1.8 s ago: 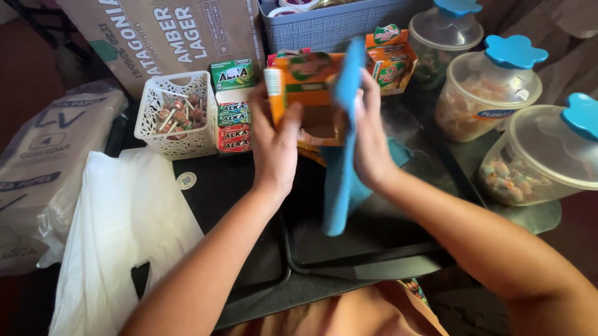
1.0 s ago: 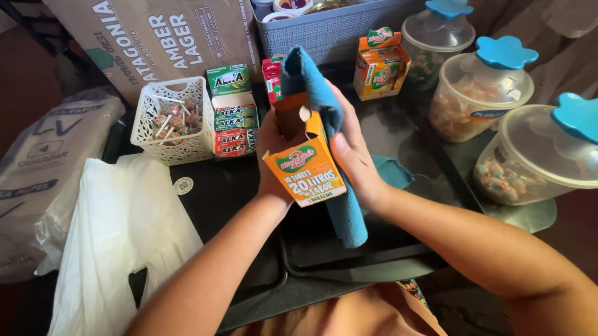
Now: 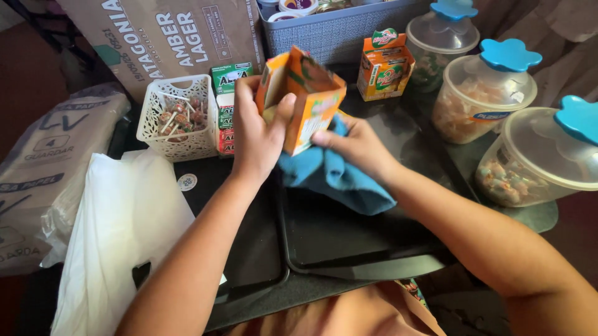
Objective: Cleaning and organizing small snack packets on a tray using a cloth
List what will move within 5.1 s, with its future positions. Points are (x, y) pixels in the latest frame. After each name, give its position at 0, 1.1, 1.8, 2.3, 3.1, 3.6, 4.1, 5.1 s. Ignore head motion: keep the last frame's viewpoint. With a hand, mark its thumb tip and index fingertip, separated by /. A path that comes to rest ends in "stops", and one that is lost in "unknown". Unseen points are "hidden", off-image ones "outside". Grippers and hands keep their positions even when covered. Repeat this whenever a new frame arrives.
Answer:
blue cleaning cloth: (332, 175) (354, 136) (350, 191) (355, 200) (334, 207) (336, 217) (343, 222) (390, 139)
open orange sachet display box: (301, 101) (290, 96) (308, 139) (328, 139) (315, 127) (317, 125) (313, 128) (352, 160)
left hand: (291, 99)/(270, 86) (294, 118)/(249, 48) (270, 96)/(307, 91) (298, 123)/(323, 95) (263, 97)/(297, 85) (274, 105)/(296, 94) (273, 103)/(296, 95) (348, 150)/(347, 135)
right hand: (301, 140)/(303, 133) (345, 103)/(347, 102) (311, 159)/(310, 166) (332, 137)/(317, 131) (307, 143)/(303, 147) (302, 164)/(305, 167) (302, 165)/(306, 161) (375, 122)/(385, 129)

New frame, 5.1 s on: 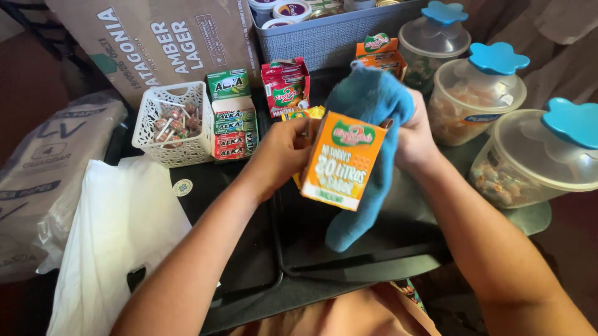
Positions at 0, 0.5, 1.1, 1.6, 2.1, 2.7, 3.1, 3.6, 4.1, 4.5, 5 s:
blue cleaning cloth: (378, 140) (431, 191) (401, 251) (392, 241) (312, 206) (306, 198) (315, 171) (307, 156) (294, 190) (292, 187) (301, 198)
open orange sachet display box: (344, 161) (380, 119) (376, 132) stops
yellow drink powder sachet: hidden hidden (317, 128) (304, 128) (279, 126) (253, 136) (277, 154) (267, 156) (264, 149) (284, 138) (288, 120)
left hand: (340, 151)/(339, 136) (345, 114)/(348, 90) (321, 132)/(322, 108) (295, 142)/(299, 128) (283, 135)/(279, 111) (245, 127)/(238, 112) (261, 155)/(267, 135) (259, 135)/(279, 119) (271, 128)/(237, 113) (267, 125)/(231, 104) (280, 112)/(275, 122)
right hand: (364, 123)/(374, 130) (401, 220)/(425, 198) (388, 226)/(385, 213) (371, 210)/(366, 191) (291, 137)/(285, 113) (293, 143)/(287, 116) (283, 169)/(280, 118) (283, 177)/(268, 126) (296, 151)/(272, 149) (276, 158)/(278, 140) (275, 163)/(284, 151)

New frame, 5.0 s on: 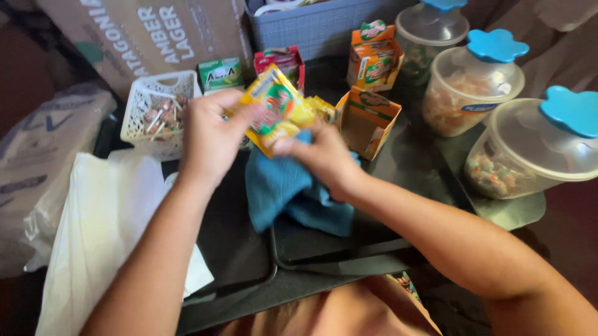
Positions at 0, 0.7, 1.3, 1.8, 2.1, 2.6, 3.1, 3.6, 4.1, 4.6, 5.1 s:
blue cleaning cloth: (290, 191) (324, 176) (292, 215) (290, 218) (286, 216) (327, 187) (308, 173) (311, 173) (310, 181) (310, 182) (296, 166)
yellow drink powder sachet: (274, 110) (377, 110) (371, 115) stops
yellow drink powder sachet: hidden hidden (307, 110) (307, 111) (287, 83) (295, 130) (272, 122) hidden hidden hidden (276, 134)
left hand: (266, 102)/(260, 112) (377, 109)/(380, 82) (309, 140)/(316, 101) (321, 125)/(308, 106) (279, 95)/(285, 73) (299, 140)/(289, 112) (271, 123)/(271, 102) (280, 120)/(309, 115) (282, 121)/(287, 103) (274, 126)/(282, 105) (265, 107)/(245, 93)
right hand: (262, 156)/(271, 143) (266, 223)/(262, 198) (265, 224)/(265, 209) (264, 223)/(265, 208) (268, 206)/(267, 197) (310, 113)/(301, 134) (305, 108)/(304, 134) (318, 112)/(310, 138) (290, 120)/(294, 147) (288, 130)/(291, 150) (297, 106)/(277, 106)

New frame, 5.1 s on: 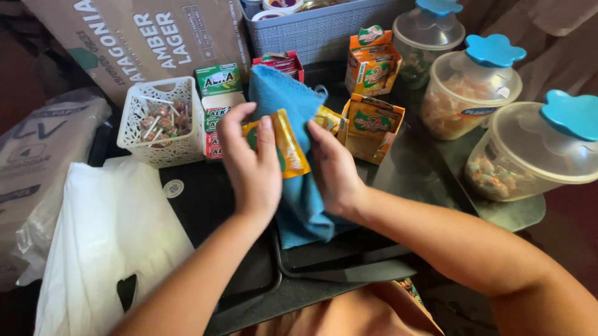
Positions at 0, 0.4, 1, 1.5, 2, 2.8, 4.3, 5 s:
blue cleaning cloth: (299, 177) (298, 214) (300, 200) (294, 226) (317, 230) (313, 230) (318, 202) (318, 179)
yellow drink powder sachet: (278, 145) (284, 142) (280, 112) (382, 87) (387, 112) (379, 122) stops
yellow drink powder sachet: (312, 160) (312, 160) (312, 160) (312, 160) (312, 160) (323, 164) (310, 134) (282, 130)
left hand: (268, 118)/(247, 104) (272, 118)/(256, 92) (269, 105)/(252, 85) (368, 93)/(365, 83) (379, 110)/(388, 95) (328, 181)/(316, 128) (320, 157)/(294, 115) (294, 126)/(258, 105)
right hand: (301, 117)/(279, 116) (280, 152)/(252, 154) (271, 141)/(271, 147) (259, 218)/(260, 212) (260, 216)/(263, 205) (261, 213)/(251, 201) (318, 120)/(291, 118) (319, 97)/(277, 112)

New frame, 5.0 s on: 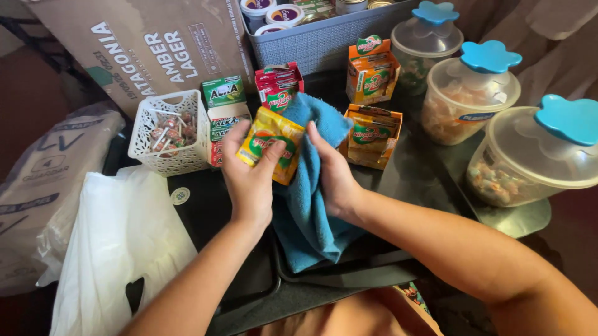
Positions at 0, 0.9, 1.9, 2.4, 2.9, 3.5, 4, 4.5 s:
blue cleaning cloth: (308, 191) (326, 222) (325, 223) (305, 176) (305, 235) (311, 240) (304, 239) (305, 240)
yellow drink powder sachet: (272, 145) (315, 165) (312, 166) (339, 197) (379, 105) (378, 132) (368, 137) (368, 137)
yellow drink powder sachet: (283, 139) (283, 139) (283, 139) (283, 139) (283, 139) (283, 139) (297, 129) (304, 126)
left hand: (286, 140)/(251, 121) (340, 186)/(299, 128) (334, 205)/(313, 123) (354, 216)/(335, 156) (379, 116)/(378, 100) (374, 136)/(395, 94) (316, 170)/(318, 144) (309, 144)/(312, 135)
right hand: (306, 114)/(269, 127) (304, 110)/(274, 126) (319, 128)/(284, 127) (327, 115)/(288, 114) (260, 174)/(258, 171) (272, 184)/(259, 184) (264, 188)/(256, 184) (260, 193)/(252, 188)

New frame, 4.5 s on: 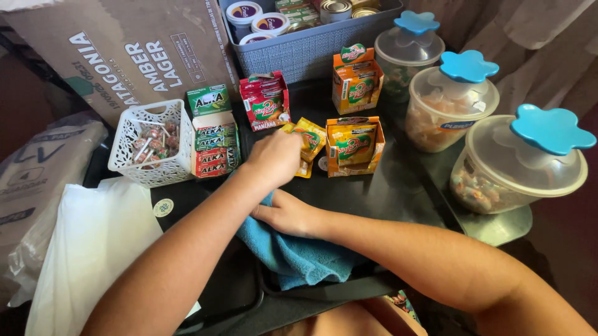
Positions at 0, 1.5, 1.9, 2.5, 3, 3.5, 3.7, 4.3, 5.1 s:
blue cleaning cloth: (290, 250) (295, 216) (306, 232) (299, 217) (286, 227) (286, 225) (287, 231) (309, 253) (304, 250)
yellow drink powder sachet: (288, 135) (279, 160) (292, 162) (278, 176) (262, 169) (263, 136) (268, 115) (354, 119) (353, 149)
left hand: (293, 153)/(296, 143) (273, 172)/(255, 139) (301, 187)/(275, 140) (267, 168)/(261, 157) (240, 155)/(234, 129) (248, 150)/(241, 153) (258, 125)/(241, 130) (346, 115)/(340, 109) (298, 160)/(321, 131)
right hand: (243, 204)/(235, 198) (283, 130)/(246, 148) (289, 132)/(261, 143) (297, 115)/(264, 133) (263, 158)/(229, 172) (242, 161)/(246, 146) (236, 182)/(238, 164) (239, 224)/(233, 212) (237, 224)/(233, 210)

